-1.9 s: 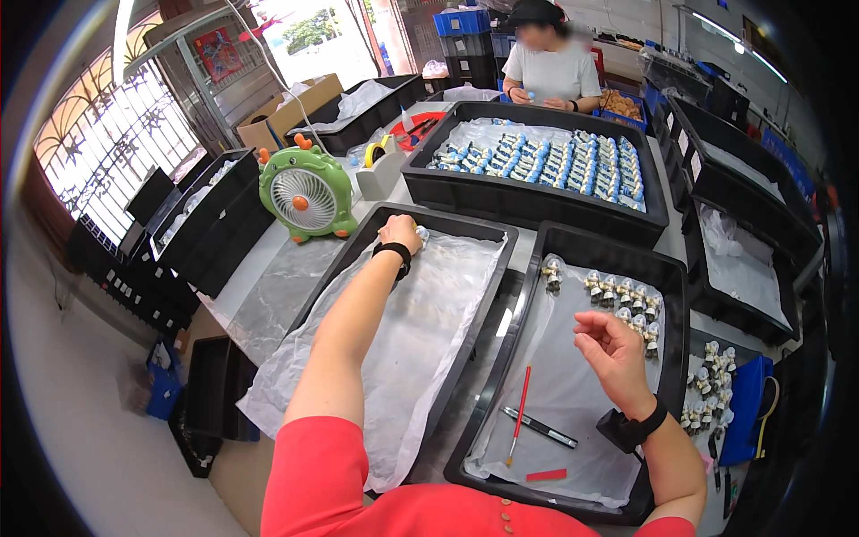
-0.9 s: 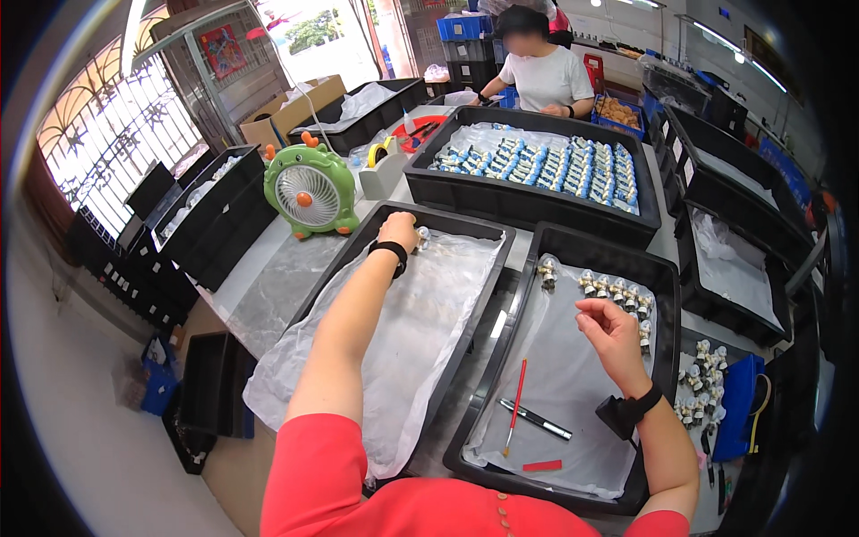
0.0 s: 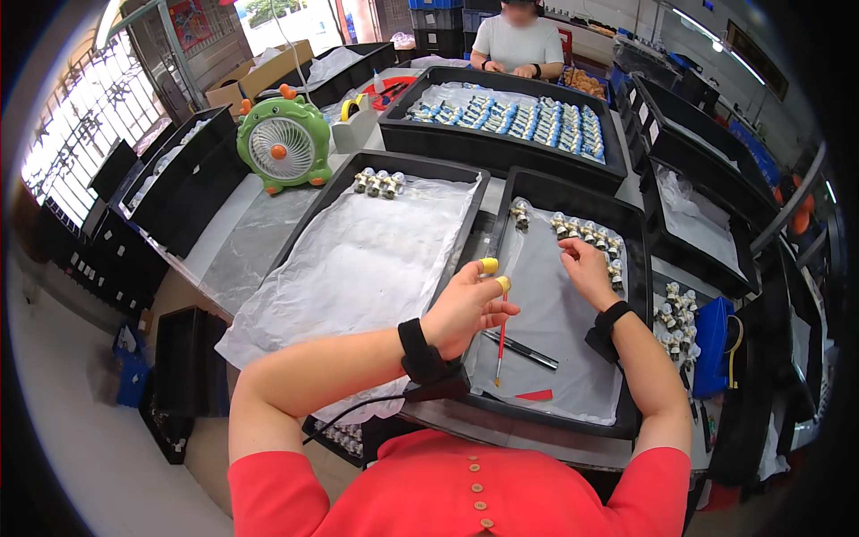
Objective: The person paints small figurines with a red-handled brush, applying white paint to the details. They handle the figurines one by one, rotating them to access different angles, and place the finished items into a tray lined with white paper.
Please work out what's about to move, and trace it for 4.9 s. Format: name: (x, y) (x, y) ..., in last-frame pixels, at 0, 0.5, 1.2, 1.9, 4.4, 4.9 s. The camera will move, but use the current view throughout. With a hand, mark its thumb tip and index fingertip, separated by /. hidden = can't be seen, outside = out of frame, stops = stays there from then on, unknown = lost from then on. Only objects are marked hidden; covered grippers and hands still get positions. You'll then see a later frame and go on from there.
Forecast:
small white-haired figurine: (560, 224) (562, 228) (523, 264) (519, 274) (517, 284) (519, 285)
left hand: (506, 279)/(499, 268) (526, 293)/(531, 288) (523, 287)/(511, 247) (513, 283)/(513, 251) (523, 289)/(533, 266) (510, 267)/(533, 268)
right hand: (566, 256)/(564, 246) (572, 242)/(564, 212) (530, 298)/(537, 238) (524, 311)/(540, 235) (519, 329)/(532, 248) (518, 331)/(536, 243)

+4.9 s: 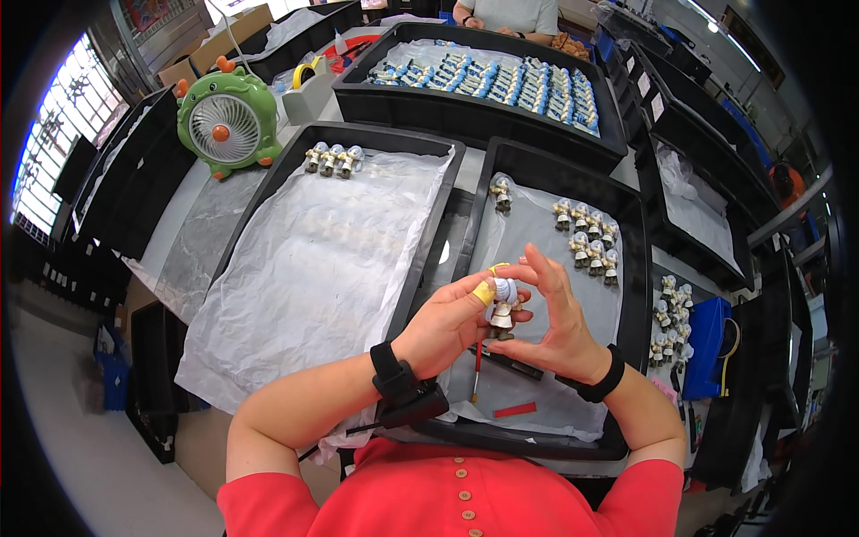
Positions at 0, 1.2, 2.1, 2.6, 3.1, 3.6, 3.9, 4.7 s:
small white-haired figurine: (502, 306) (503, 304) (500, 305) (501, 297) (445, 177) (371, 156) (369, 161) hidden
left hand: (490, 277)/(518, 271) (488, 271)/(522, 269) (485, 270)/(517, 272) (505, 303)/(503, 275) (470, 199)/(446, 176) (371, 162)/(359, 166) (368, 166)/(354, 172) (398, 165)/(383, 153)
right hand: (499, 347)/(525, 247) (499, 347)/(531, 244) (503, 339)/(523, 250) (504, 336)/(537, 245) (522, 324)/(572, 229) (528, 309)/(572, 220) (526, 307)/(563, 222) (563, 265)/(559, 232)

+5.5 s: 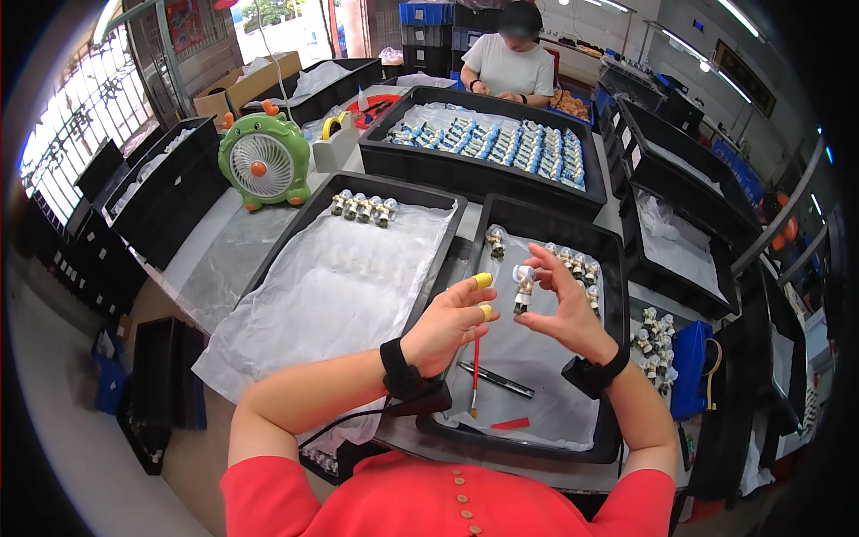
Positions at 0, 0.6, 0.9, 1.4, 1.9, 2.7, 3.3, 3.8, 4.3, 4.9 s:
small white-haired figurine: (523, 289) (507, 302) (504, 304) (502, 307) (503, 307) (506, 310) (505, 313) (506, 314) (505, 312) (499, 313)
left hand: (491, 311)/(490, 284) (503, 312)/(502, 277) (493, 306)/(500, 277) (487, 302)/(501, 280) (487, 302)/(502, 283) (489, 309)/(501, 299) (491, 311)/(498, 304) (491, 310)/(507, 316) (487, 304)/(509, 311) (502, 325)/(507, 300)
right hand: (521, 318)/(533, 248) (504, 334)/(530, 263) (504, 339)/(537, 260) (505, 341)/(535, 261) (504, 339)/(536, 260) (509, 333)/(537, 261) (506, 337)/(536, 262) (504, 333)/(537, 263) (497, 339)/(532, 266) (503, 340)/(515, 280)

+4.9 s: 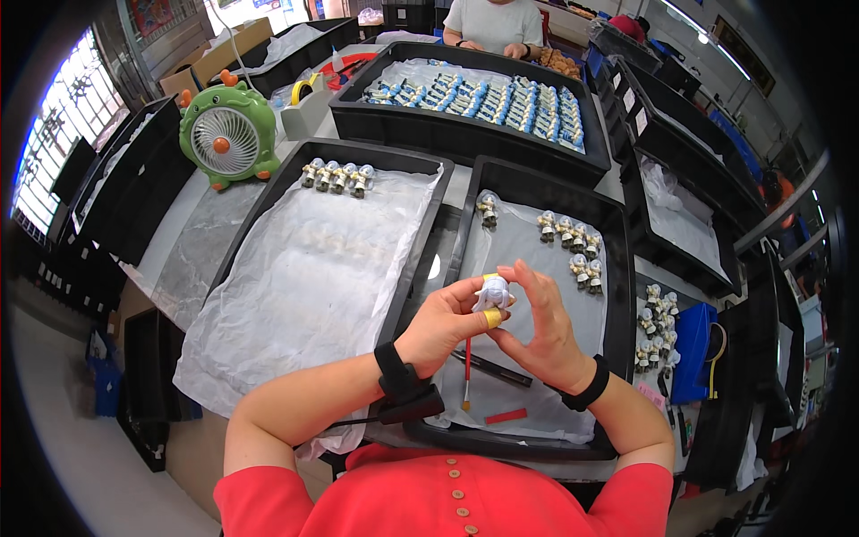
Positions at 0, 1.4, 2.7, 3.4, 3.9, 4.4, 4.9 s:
small white-haired figurine: (494, 298) (491, 298) (508, 305) (521, 305) (403, 187) (378, 164) (389, 163)
left hand: (498, 314)/(503, 282) (491, 290)/(497, 281) (508, 333)/(510, 279) (503, 325)/(504, 272) (405, 202)/(392, 183) (379, 174)/(364, 143) (401, 176)/(377, 144)
right hand: (499, 328)/(515, 264) (504, 336)/(515, 250) (522, 308)/(529, 286) (528, 319)/(532, 267) (534, 300)/(539, 253) (538, 292)/(541, 249) (532, 291)/(532, 259)

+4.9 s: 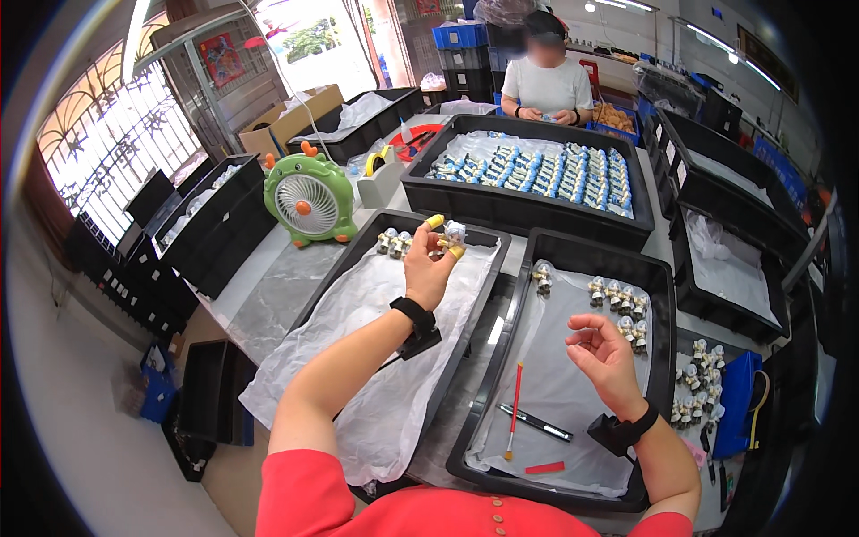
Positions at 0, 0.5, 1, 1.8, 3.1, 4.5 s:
small white-haired figurine: (451, 238) (522, 295) (431, 250) (448, 253) stops
small white-haired figurine: (597, 290) (597, 290) (597, 290) (597, 290) (550, 341) (547, 366)
left hand: (463, 249)/(442, 219) (513, 301)/(516, 275) (435, 256)/(422, 235) (456, 258)/(443, 237) (547, 363)/(547, 313) (528, 347)/(541, 338)
right hand: (572, 351)/(573, 323) (561, 361)/(566, 308) (562, 362)/(566, 312) (555, 375)/(550, 365) (549, 375)/(575, 306) (545, 391)/(569, 319)

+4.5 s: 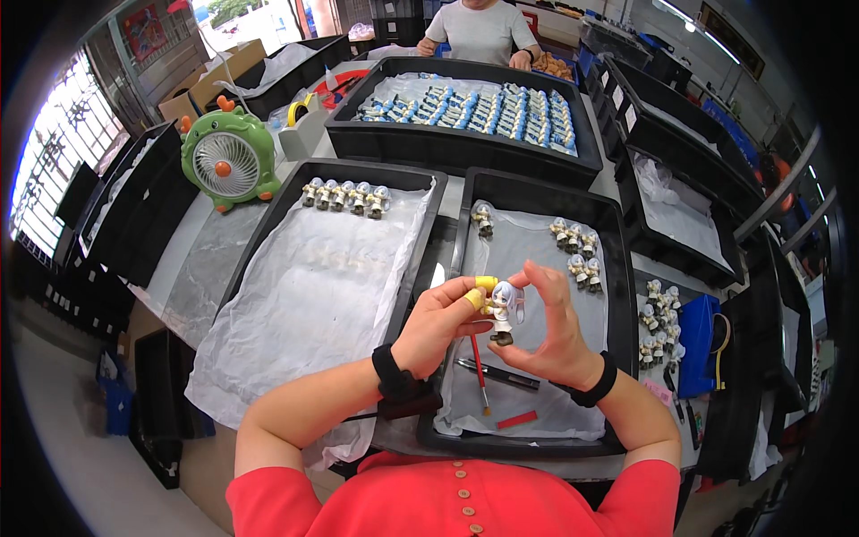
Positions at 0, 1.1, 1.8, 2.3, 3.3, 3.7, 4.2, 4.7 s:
small white-haired figurine: (502, 313) (492, 321) (492, 319) (489, 316) (504, 302) (511, 295) (509, 295) (459, 240)
left hand: (480, 293)/(492, 283) (479, 295)/(511, 291) (475, 291)/(509, 295) (473, 290)/(506, 292) (486, 307)/(488, 268) (479, 307)/(470, 248) (493, 314)/(489, 268) (466, 246)/(456, 222)
right hand: (503, 340)/(527, 261) (482, 367)/(524, 264) (485, 368)/(524, 260) (483, 363)/(519, 261) (505, 330)/(523, 263) (509, 324)/(532, 247) stops

